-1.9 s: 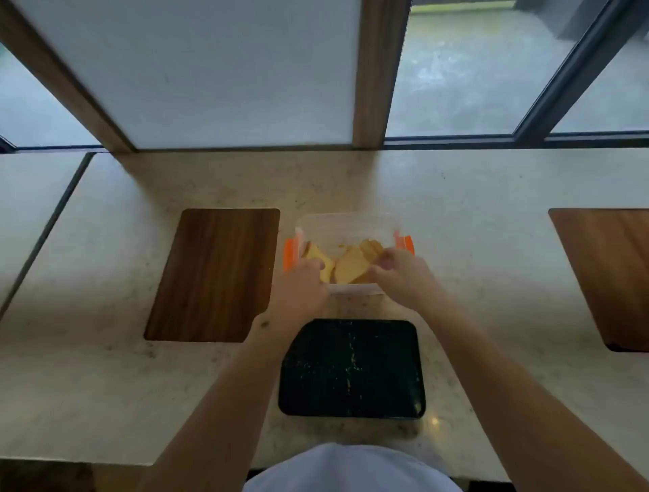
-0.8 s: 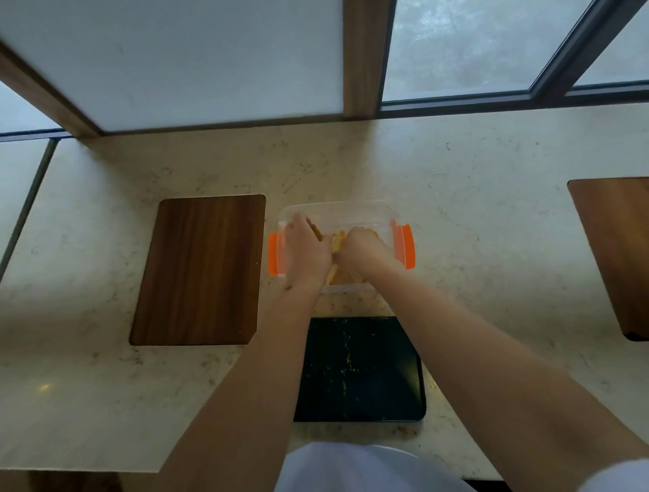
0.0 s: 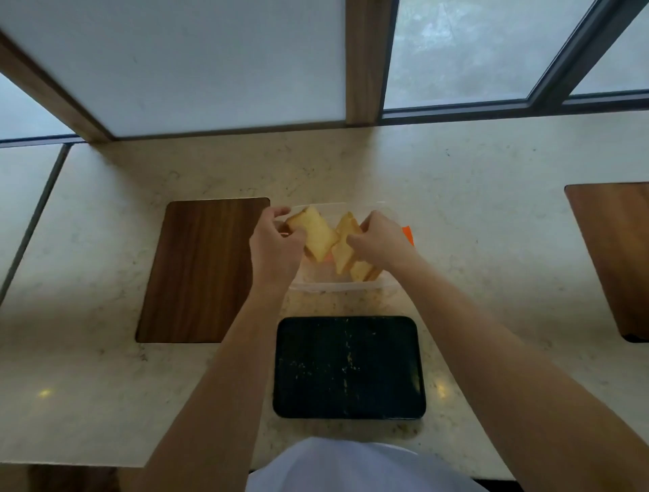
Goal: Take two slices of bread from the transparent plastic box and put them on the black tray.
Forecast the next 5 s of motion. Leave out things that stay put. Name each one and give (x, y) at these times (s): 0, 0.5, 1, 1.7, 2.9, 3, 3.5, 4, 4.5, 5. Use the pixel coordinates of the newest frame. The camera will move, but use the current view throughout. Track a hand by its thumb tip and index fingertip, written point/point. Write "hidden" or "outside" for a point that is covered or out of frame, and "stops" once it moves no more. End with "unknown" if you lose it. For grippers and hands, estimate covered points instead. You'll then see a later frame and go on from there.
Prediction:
pale bread slice: (313, 232) (283, 311) (261, 377) (246, 375) (284, 355) (302, 360) (314, 381) (310, 386) (310, 387) (314, 395)
brown crust bread slice: (346, 241) (346, 315) (339, 365) (300, 350) stops
left hand: (300, 227)/(287, 207) (270, 333)/(276, 312) (253, 404)/(255, 375) (236, 401)/(237, 376) (268, 383)/(263, 353) (280, 386)/(279, 353) (293, 378)/(297, 359) (286, 372)/(287, 367) (284, 371)/(286, 367) (323, 328)/(322, 323)
right hand: (351, 232)/(359, 241) (364, 311)/(369, 302) (352, 371)/(351, 356) (318, 369)/(317, 339) (308, 348)/(311, 357) (315, 351)/(316, 358) (336, 385)/(335, 385) (333, 383)/(334, 389) (333, 380)/(334, 383) (342, 315)/(349, 321)

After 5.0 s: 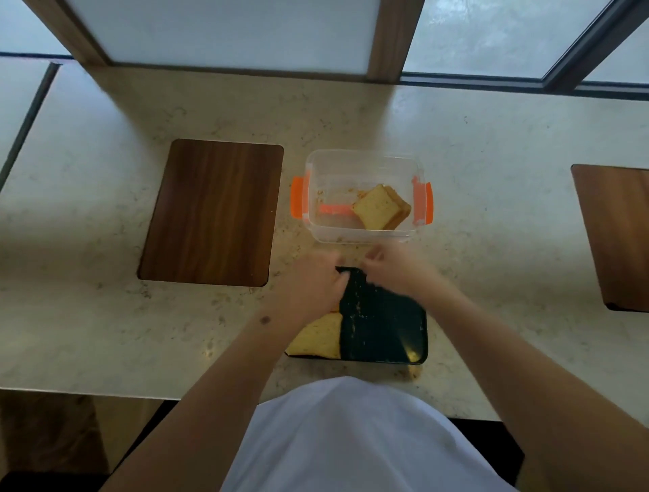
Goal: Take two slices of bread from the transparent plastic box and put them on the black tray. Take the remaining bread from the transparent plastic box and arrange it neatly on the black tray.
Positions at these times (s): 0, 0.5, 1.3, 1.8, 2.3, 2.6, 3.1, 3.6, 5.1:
pale bread slice: (375, 208) (372, 206) (366, 202) (367, 235) (353, 301) (348, 311) (340, 313) (344, 314) (394, 331)
pale bread slice: (400, 209) (393, 211) (382, 216) (388, 256) (364, 309) (374, 313) (387, 306) (388, 293) (396, 292)
left hand: (345, 269)/(343, 266) (375, 211)/(374, 218) (382, 178)/(381, 204) (391, 225)/(387, 233) (380, 298)/(375, 305) (375, 302)/(369, 312) (363, 304)/(354, 308) (364, 301)/(351, 313) (373, 336)/(370, 346)
right hand: (360, 262)/(365, 269) (390, 190)/(386, 186) (373, 188)/(371, 189) (365, 236)/(372, 217) (361, 311)/(364, 293) (371, 313)/(365, 309) (390, 334)/(389, 284) (398, 318)/(388, 275) (414, 326)/(419, 314)

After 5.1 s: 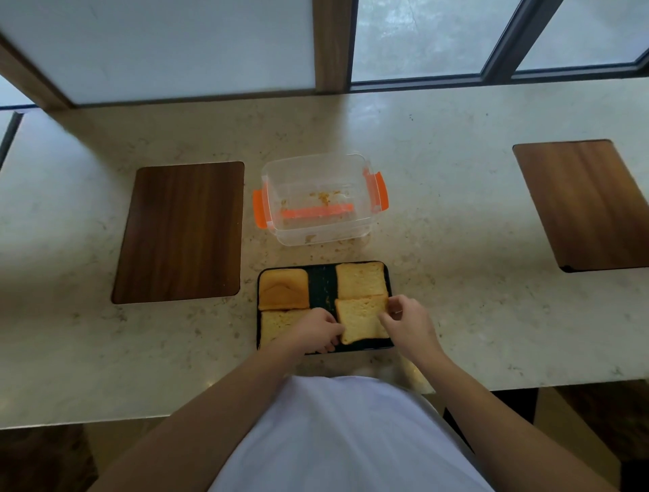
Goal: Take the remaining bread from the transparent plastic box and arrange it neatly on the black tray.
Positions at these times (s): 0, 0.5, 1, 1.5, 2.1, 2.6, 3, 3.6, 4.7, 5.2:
brown crust bread slice: (284, 289) (284, 289) (284, 289) (284, 289) (280, 288) (293, 287) (298, 288) (298, 288) (298, 287) (290, 287)
left hand: (343, 325)/(342, 336) (343, 330)/(339, 345) (336, 315)/(330, 323) (258, 307)/(261, 301) (269, 305)/(269, 303) (287, 304)/(281, 291) (270, 319)/(269, 305) (277, 336)/(270, 317) (285, 303)/(279, 289) (275, 306)/(279, 301)
right hand: (381, 310)/(386, 300) (385, 322)/(389, 312) (379, 315)/(381, 304) (312, 304)/(316, 288) (308, 299)/(313, 291) (317, 299)/(321, 292) (323, 305)/(328, 297) (315, 337)/(319, 329) (313, 307)/(324, 292) (303, 308)/(315, 296)

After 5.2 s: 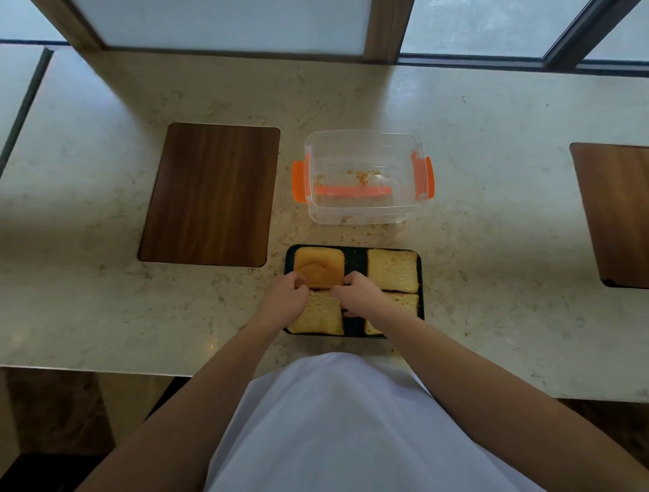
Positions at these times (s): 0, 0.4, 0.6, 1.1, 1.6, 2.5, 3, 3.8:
left hand: (303, 284)/(306, 279) (316, 287)/(310, 284) (359, 280)/(351, 263) (378, 275)/(376, 262) (369, 272)/(363, 260) (358, 297)/(351, 296) (369, 276)/(357, 269) (383, 274)/(377, 274)
right hand: (331, 290)/(342, 279) (348, 281)/(354, 276) (400, 272)/(408, 263) (399, 279)/(412, 268) (391, 277)/(400, 267) (389, 300)/(400, 294) (393, 281)/(406, 272) (403, 283)/(409, 279)

